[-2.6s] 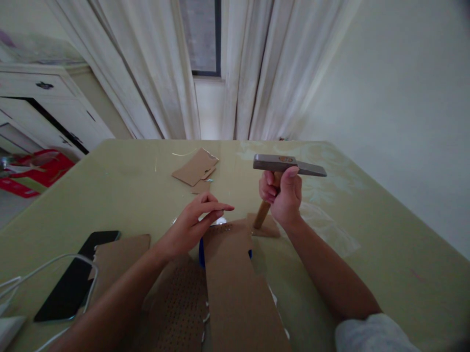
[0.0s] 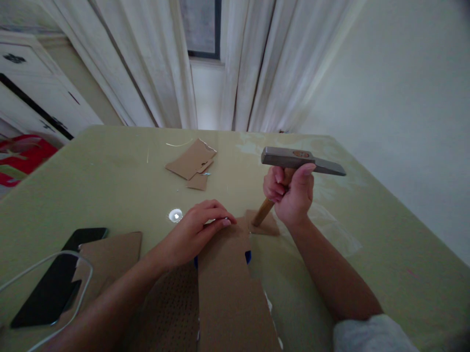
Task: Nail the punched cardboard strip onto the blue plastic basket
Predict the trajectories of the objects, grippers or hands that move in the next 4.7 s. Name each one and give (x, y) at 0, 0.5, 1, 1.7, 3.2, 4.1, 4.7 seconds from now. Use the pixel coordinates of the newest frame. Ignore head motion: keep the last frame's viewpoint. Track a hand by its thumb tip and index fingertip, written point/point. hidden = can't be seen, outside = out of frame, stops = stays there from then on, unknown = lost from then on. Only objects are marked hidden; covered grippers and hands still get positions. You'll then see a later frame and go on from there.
hammer with wooden handle: (287, 175) (287, 175) (287, 175) (286, 175) (274, 221) (269, 221) (265, 221)
left hand: (229, 220)/(235, 227) (230, 220)/(235, 228) (229, 221)/(238, 226) (232, 223)/(238, 230) (232, 224)/(235, 233) (237, 236)/(234, 231) (235, 236)/(234, 233)
right hand: (313, 160)/(280, 185) (312, 160)/(280, 185) (312, 160)/(280, 184) (309, 160)/(278, 184) (234, 220)/(244, 221) (230, 222)/(240, 223) (227, 225)/(235, 224)

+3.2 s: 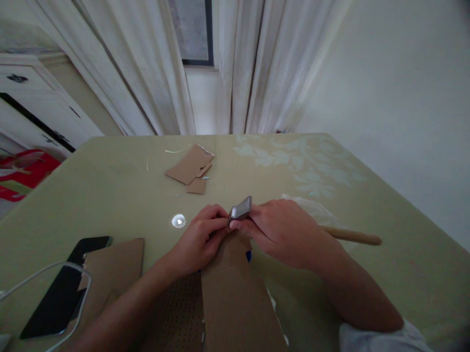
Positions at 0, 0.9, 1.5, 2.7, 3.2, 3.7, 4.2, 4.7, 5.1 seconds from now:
hammer with wooden handle: (272, 221) (267, 221) (264, 221) (254, 226) (255, 225) (266, 221) (323, 192) (278, 181) (275, 183)
left hand: (232, 226)/(235, 234) (237, 237)/(234, 233) (235, 237)/(234, 234) (224, 263)/(231, 235) (224, 261)/(228, 241) (223, 260)/(223, 242) (225, 224)/(225, 228) (228, 228)/(227, 231) (231, 227)/(236, 223)
right hand: (232, 222)/(243, 222) (229, 224)/(239, 225) (226, 227)/(235, 225) (218, 232)/(229, 231) (218, 232)/(227, 230) (229, 226)/(240, 226) (349, 174)/(298, 200) (297, 165)/(272, 188) (293, 169)/(270, 191)

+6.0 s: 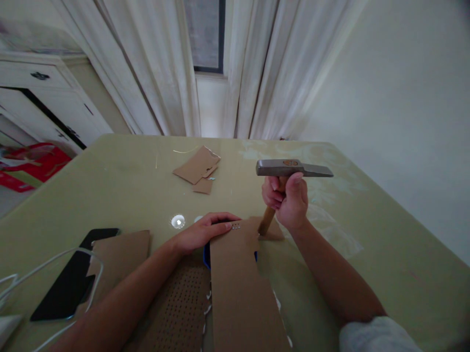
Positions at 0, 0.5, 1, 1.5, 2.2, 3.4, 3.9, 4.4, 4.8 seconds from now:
hammer with wooden handle: (282, 183) (282, 182) (282, 182) (282, 182) (282, 182) (281, 182) (283, 181) (306, 222) (294, 245)
right hand: (297, 171)/(275, 192) (298, 170)/(275, 191) (297, 170)/(275, 192) (296, 170)/(275, 192) (296, 170)/(275, 191) (295, 170)/(275, 192) (298, 167)/(278, 191) (284, 215)/(287, 221) (277, 231)/(275, 232)

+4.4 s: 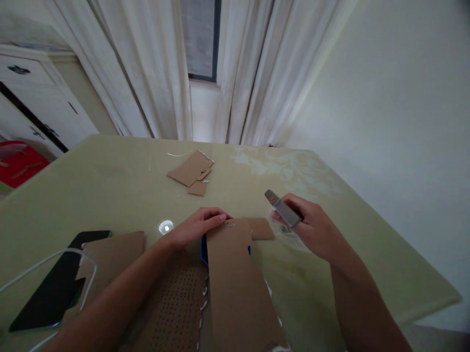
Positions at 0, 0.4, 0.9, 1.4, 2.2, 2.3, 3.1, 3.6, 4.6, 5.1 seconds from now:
hammer with wooden handle: (292, 217) (282, 241) (282, 247) (282, 244) (269, 234) stops
notched cardboard strip with nail holes: (236, 280) (236, 282) (236, 280) (243, 278) (233, 254) (226, 243) (232, 243) (238, 239) (246, 233) (242, 256)
small metal nail: hidden hidden hidden hidden hidden hidden (206, 199) (213, 194) (180, 206) (175, 212)
left hand: (230, 220)/(231, 223) (230, 225)/(229, 222) (229, 225)/(226, 228) (227, 219)/(227, 222) (202, 190)/(209, 189) (191, 183)/(203, 184) (204, 200)/(206, 204) (208, 199)/(211, 195) (182, 207)/(181, 208) (208, 205)/(211, 207)
right hand: (274, 212)/(277, 218) (268, 230)/(265, 231) (263, 234)/(263, 233) (264, 235)/(262, 232) (229, 204)/(232, 201) (234, 192)/(237, 193) (230, 198)/(232, 201) (230, 195)/(232, 197) (240, 190)/(243, 193) (237, 205)/(237, 206)

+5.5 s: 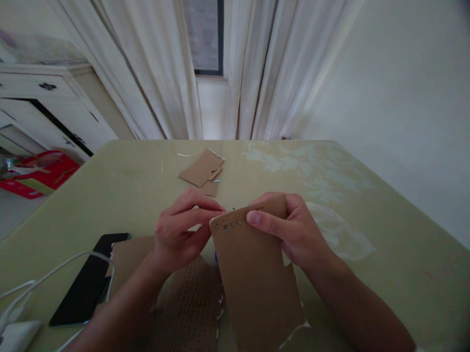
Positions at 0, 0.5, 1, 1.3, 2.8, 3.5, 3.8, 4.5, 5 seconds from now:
notched cardboard strip with nail holes: (256, 274) (266, 255) (268, 249) (266, 248) (260, 264) (267, 255) (267, 255) (261, 280) (261, 282)
small metal nail: (225, 226) (205, 230) (207, 237) (185, 227) (187, 231) stops
left hand: (221, 216)/(224, 221) (167, 192)/(165, 190) (206, 238)/(207, 239) (181, 227)/(181, 231) unknown
right hand: (247, 215)/(248, 214) (261, 195)/(265, 199) (268, 192)/(272, 193) (265, 193)/(271, 196) (248, 206)/(251, 208) (262, 199)/(267, 204) (261, 199)/(266, 203) (253, 217)/(253, 217) (252, 221)/(251, 219)

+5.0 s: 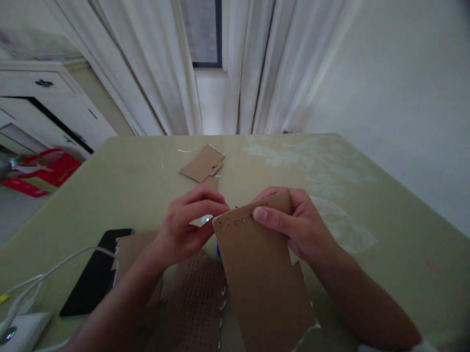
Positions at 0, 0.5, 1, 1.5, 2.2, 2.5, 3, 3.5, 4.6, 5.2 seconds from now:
notched cardboard strip with nail holes: (261, 274) (263, 271) (261, 260) (260, 262) (270, 258) (271, 256) (269, 256) (269, 256) (261, 285) (261, 283)
small metal nail: hidden (232, 215) (213, 193) (185, 217) (185, 213) (185, 213) (186, 214) (184, 214) hidden hidden
left hand: (227, 215)/(230, 218) (225, 218)/(229, 219) (208, 200)/(218, 198) (194, 214)/(195, 212) (180, 216)/(182, 217) (182, 217)/(183, 217) (182, 218)/(182, 216) (181, 218)/(182, 217) (229, 212)/(230, 214) (213, 208)/(222, 199)
right hand: (252, 214)/(251, 213) (250, 219)/(251, 216) (247, 205)/(249, 209) (246, 204)/(246, 207) (261, 196)/(263, 201) (262, 196)/(266, 200) (260, 198)/(263, 201) (260, 197)/(263, 202) (253, 214)/(250, 212) (249, 210)/(250, 214)

